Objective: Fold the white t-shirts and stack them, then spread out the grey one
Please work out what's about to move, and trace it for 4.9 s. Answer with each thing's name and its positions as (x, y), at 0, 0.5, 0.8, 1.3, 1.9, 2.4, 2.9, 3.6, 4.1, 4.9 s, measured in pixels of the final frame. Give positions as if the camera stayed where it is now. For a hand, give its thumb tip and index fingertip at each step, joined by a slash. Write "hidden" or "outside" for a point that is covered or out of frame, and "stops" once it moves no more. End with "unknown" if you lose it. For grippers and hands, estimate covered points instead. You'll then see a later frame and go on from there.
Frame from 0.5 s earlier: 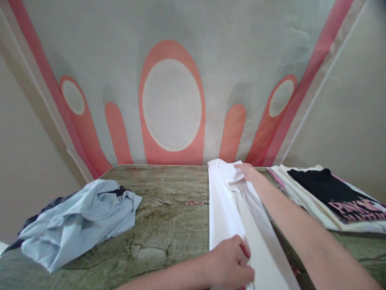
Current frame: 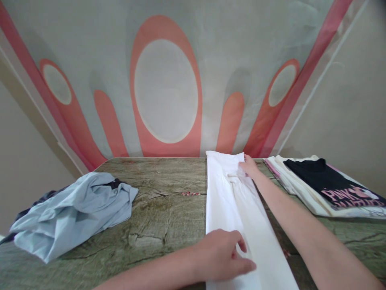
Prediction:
left hand: (259, 273)/(248, 259) outside outside (213, 266)/(214, 258) (207, 267)/(210, 265) (222, 274)/(225, 270) (228, 275)/(237, 245) (247, 283)/(253, 243) (246, 288)/(253, 250) outside/(254, 259)
right hand: (239, 164)/(239, 155) (239, 163)/(243, 154) (240, 162)/(242, 152) (238, 156)/(243, 150) (240, 162)/(240, 158) (243, 163)/(241, 157) (242, 162)/(240, 159) (245, 160)/(243, 157) (249, 159)/(246, 158) (245, 164)/(244, 161)

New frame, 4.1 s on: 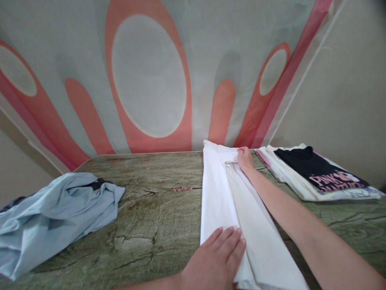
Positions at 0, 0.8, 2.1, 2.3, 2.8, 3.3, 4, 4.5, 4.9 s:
white t-shirt: (233, 201) (234, 202) (230, 210) (229, 208) (226, 212) (221, 202) (236, 195) (235, 187) (230, 186)
left hand: (239, 281)/(245, 242) outside/(246, 252) (215, 204)/(219, 191) (216, 182)/(219, 171) (208, 176)/(203, 168) (206, 148)/(197, 148) (175, 158)/(172, 159) (171, 162)/(171, 167) (170, 165)/(166, 169)
right hand: (241, 151)/(238, 150) (237, 156)/(236, 153) (219, 195)/(211, 182) (223, 191)/(214, 186) (221, 203)/(213, 184) (221, 210)/(211, 187) (248, 203)/(231, 187) (192, 198)/(190, 193) (187, 185)/(187, 189)

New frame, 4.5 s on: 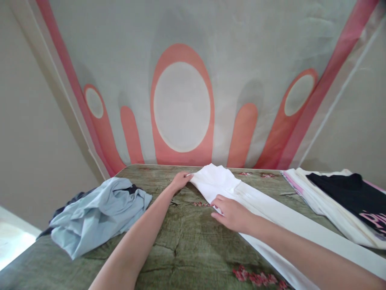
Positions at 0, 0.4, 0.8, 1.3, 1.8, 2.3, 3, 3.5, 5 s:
white t-shirt: (259, 209) (254, 207) (256, 211) (254, 210) (250, 212) (250, 214) (252, 216) (247, 219) (245, 224)
left hand: (194, 175)/(193, 179) (192, 177)/(189, 181) (191, 176)/(187, 180) (192, 177)/(189, 176) (198, 186)/(195, 172) (192, 177)/(193, 169) (197, 183)/(196, 169) (185, 181)/(189, 179) (190, 189)/(194, 186)
right hand: (214, 214)/(212, 208) (209, 200)/(208, 203) (208, 204)/(205, 204) (200, 217)/(197, 201) (233, 178)/(240, 175) (232, 177)/(233, 170) (225, 179)/(223, 169) (196, 246)/(175, 249) (227, 208)/(222, 212)

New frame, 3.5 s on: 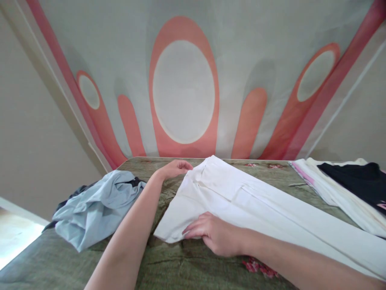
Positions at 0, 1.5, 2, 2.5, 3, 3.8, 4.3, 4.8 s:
white t-shirt: (256, 211) (254, 216) (254, 212) (252, 212) (252, 203) (254, 209) (251, 207) (245, 204)
left hand: (189, 173)/(193, 170) (194, 180)/(198, 178) (198, 185)/(204, 187) (198, 189)/(203, 187) (197, 167)/(203, 172) (196, 173)/(196, 170) (195, 174)/(190, 173) (192, 171)/(189, 173)
right hand: (203, 239)/(181, 242) (234, 200)/(229, 203) (214, 250)/(202, 241) (199, 231)/(194, 236) (229, 161)/(222, 162) (230, 173)/(229, 165) (229, 173)/(229, 166) (216, 163)/(218, 164)

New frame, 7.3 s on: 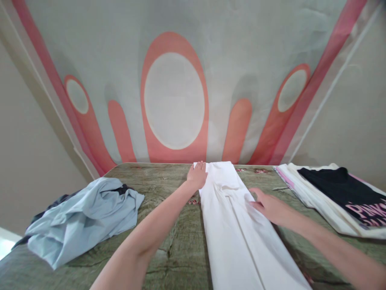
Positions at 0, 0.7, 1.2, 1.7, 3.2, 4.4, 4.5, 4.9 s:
white t-shirt: (238, 217) (236, 221) (236, 222) (233, 221) (229, 218) stops
left hand: (208, 175)/(207, 165) (220, 200)/(221, 188) (216, 201)/(218, 189) (215, 202)/(217, 189) (213, 198)/(214, 187) (201, 165)/(199, 165) stops
right hand: (253, 201)/(250, 192) (238, 189)/(228, 187) (242, 189)/(234, 191) (240, 191)/(231, 191) (244, 181)/(237, 176) (235, 169)/(234, 166) (235, 170)/(234, 166) (233, 172)/(234, 166)

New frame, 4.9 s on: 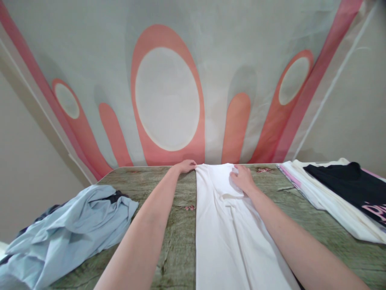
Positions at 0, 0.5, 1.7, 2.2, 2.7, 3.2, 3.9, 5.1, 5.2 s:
white t-shirt: (232, 224) (231, 226) (233, 229) (232, 230) (230, 236) (231, 239) stops
left hand: (197, 167)/(196, 167) (200, 165)/(197, 167) (221, 203)/(225, 197) (211, 209)/(213, 195) (212, 211)/(213, 195) (211, 213)/(217, 199) (211, 214)/(217, 205) (217, 233)/(228, 220) (217, 234)/(227, 217)
right hand: (233, 172)/(233, 167) (232, 172)/(233, 167) (233, 172)/(234, 168) (225, 178)/(223, 179) (217, 198)/(217, 193) (224, 192)/(222, 195) (239, 196)/(231, 199) (242, 193)/(227, 185) (239, 193)/(228, 185)

